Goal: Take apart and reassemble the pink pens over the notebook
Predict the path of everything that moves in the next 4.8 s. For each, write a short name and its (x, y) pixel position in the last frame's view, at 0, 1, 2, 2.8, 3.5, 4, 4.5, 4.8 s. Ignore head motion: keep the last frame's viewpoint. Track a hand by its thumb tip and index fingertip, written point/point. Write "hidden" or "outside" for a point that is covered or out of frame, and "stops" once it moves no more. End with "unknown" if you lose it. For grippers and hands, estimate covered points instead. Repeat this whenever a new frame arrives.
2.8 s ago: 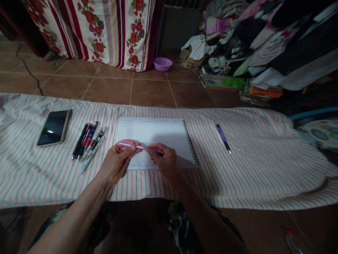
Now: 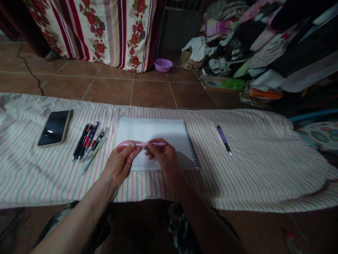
pink pen barrel: (131, 144) (137, 149) hidden (137, 148) stops
left hand: (135, 144)/(133, 143) (144, 150)/(142, 149) unknown

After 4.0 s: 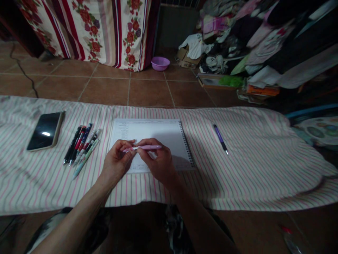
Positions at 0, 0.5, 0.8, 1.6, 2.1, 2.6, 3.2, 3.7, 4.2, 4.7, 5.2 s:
pink pen grip section with refill: (151, 147) (148, 147) (153, 143) (159, 140) (154, 141) (150, 143) (149, 142) (150, 141) stops
left hand: (137, 150)/(131, 149) (136, 151)/(133, 150) (134, 152)/(134, 150) (131, 152)/(131, 148) (132, 153)/(132, 149) (135, 152)/(135, 149) (133, 151)/(135, 147) (134, 151)/(136, 148) (135, 151)/(137, 148) (137, 151)/(138, 148) (139, 152)/(138, 147)
right hand: (139, 149)/(138, 148) (137, 149)/(137, 149) (140, 145)/(143, 144) (146, 141)/(149, 141) (142, 143)/(144, 143) (138, 147)/(140, 145) (139, 146)/(139, 145) (139, 146)/(140, 145) (138, 146)/(140, 146) (145, 141)/(144, 138) (144, 141)/(145, 141)

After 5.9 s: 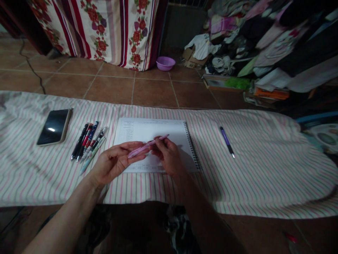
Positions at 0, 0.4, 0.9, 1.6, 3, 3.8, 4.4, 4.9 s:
left hand: (128, 151)/(141, 144) (131, 158)/(142, 144) (134, 155)/(143, 144) (135, 154)/(144, 144) (135, 155)/(142, 146) (140, 152)/(141, 146) (138, 151)/(142, 150) (142, 153)/(142, 149)

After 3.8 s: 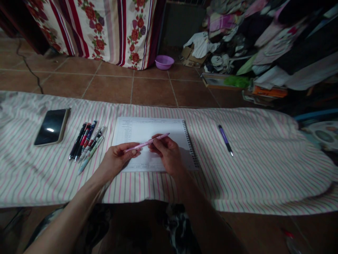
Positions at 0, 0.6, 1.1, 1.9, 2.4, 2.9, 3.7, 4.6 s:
pink pen grip section with refill: (159, 138) (159, 139) (159, 138) (156, 138) (157, 138) (160, 138) (163, 137) (152, 139)
left hand: (138, 151)/(140, 145) (137, 150)/(140, 149) (140, 152)/(141, 148) (138, 152)/(137, 149) (139, 151)/(137, 149) (137, 151)/(136, 149) (131, 151)/(130, 149) (131, 151)/(131, 148)
right hand: (154, 139)/(153, 138) (152, 141)/(152, 140) (154, 140)/(154, 138) (155, 138)/(154, 139) (155, 138)/(154, 138) (158, 136)/(157, 139) (160, 134)/(159, 138) (153, 137)/(156, 148)

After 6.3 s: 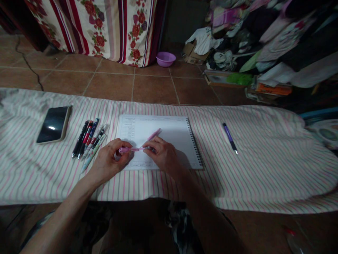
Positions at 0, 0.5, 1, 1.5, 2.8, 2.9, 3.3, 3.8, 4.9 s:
left hand: (131, 152)/(131, 151) (129, 148)/(130, 148) (136, 147)/(134, 147) (143, 149)/(139, 147) (140, 147)/(135, 149) (139, 147)/(134, 148) (140, 148)/(135, 148) (140, 148)/(136, 148) (143, 154)/(142, 153)

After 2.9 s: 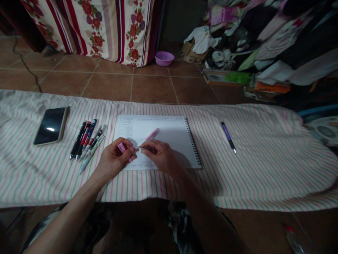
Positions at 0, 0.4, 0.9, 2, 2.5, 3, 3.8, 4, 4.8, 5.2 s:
pink pen barrel: (125, 150) (125, 150) (125, 150) (131, 152) (136, 155) (136, 153) (128, 151) (124, 149) (128, 151) (129, 149)
left hand: (137, 147)/(132, 149) (137, 148)/(132, 148) (138, 148)/(133, 148) (140, 154)/(140, 153) (144, 156)/(144, 156) (137, 155)/(146, 149) (131, 151)/(138, 145) (128, 150)/(133, 143) (132, 152)/(137, 147) (134, 151)/(136, 147)
right hand: (143, 150)/(139, 149) (143, 150)/(139, 149) (143, 149)/(139, 147) (142, 149)/(141, 147) (142, 148)/(143, 145) stops

